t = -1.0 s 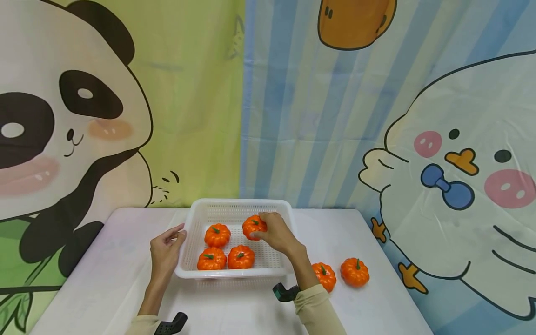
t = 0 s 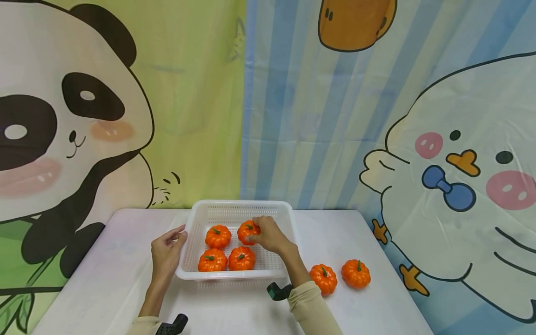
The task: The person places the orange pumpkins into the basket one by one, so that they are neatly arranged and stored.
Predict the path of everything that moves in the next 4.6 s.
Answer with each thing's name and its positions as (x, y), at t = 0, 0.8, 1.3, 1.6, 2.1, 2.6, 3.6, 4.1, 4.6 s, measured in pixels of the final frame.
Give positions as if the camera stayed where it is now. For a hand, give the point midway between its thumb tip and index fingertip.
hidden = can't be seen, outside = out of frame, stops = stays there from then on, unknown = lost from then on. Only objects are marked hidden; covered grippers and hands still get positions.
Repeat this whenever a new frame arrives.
right hand: (244, 237) (243, 239) (242, 239) (242, 239) (241, 239) (241, 239) (265, 226) (292, 230) (322, 238)

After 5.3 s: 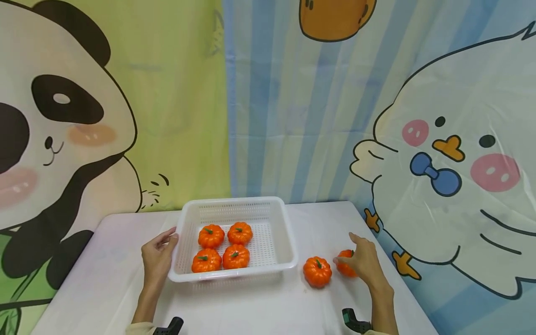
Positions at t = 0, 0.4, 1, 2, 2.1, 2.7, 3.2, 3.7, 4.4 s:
small orange pumpkin: (348, 263) (348, 263) (349, 264) (347, 255) (346, 255) (344, 250) (336, 245) (330, 236) (316, 233)
right hand: (341, 248) (346, 257) (347, 264) (345, 256) (344, 256) (342, 250) (333, 245) (326, 237) (311, 233)

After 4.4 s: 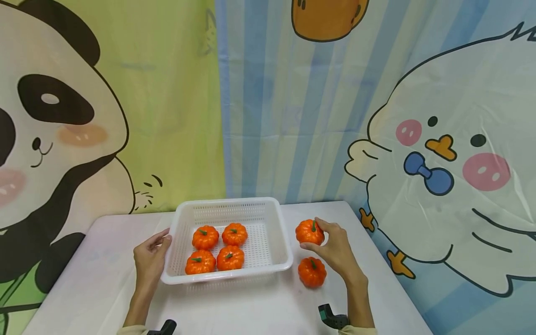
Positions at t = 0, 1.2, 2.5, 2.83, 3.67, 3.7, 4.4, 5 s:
small orange pumpkin: (310, 234) (276, 236) (264, 242) (262, 244) (258, 254) stops
right hand: (305, 234) (272, 236) (258, 242) (256, 246) (252, 254) stops

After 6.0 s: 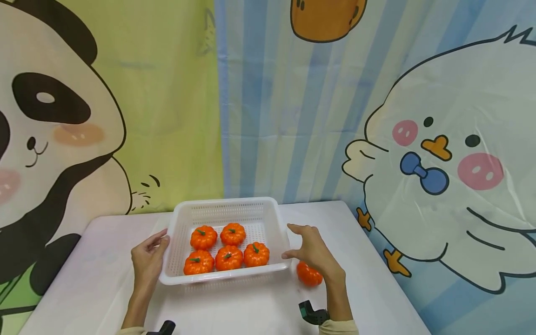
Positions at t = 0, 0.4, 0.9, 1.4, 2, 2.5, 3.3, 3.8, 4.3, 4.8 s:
small orange pumpkin: (310, 273) (310, 273) (310, 273) (310, 273) (311, 271) (310, 270) (312, 262) (311, 258) (311, 252) (311, 247)
right hand: (282, 242) (291, 243) (301, 252) (307, 266) (307, 271) (307, 272) (307, 264) (306, 260) (306, 252) (306, 246)

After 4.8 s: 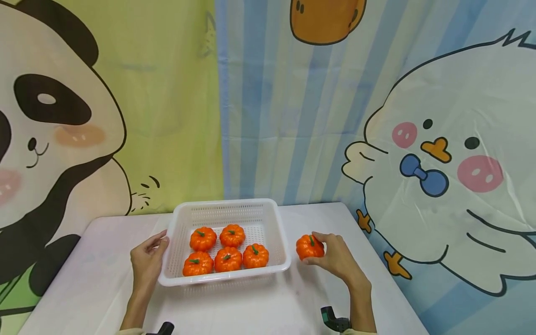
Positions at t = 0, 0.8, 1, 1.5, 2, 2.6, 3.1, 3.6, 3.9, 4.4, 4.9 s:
small orange pumpkin: (310, 248) (306, 241) (304, 239) (298, 235) (290, 233) (278, 229) (268, 228) (264, 226) stops
right hand: (305, 248) (301, 241) (300, 239) (293, 236) (286, 233) (271, 231) (261, 232) (257, 230) stops

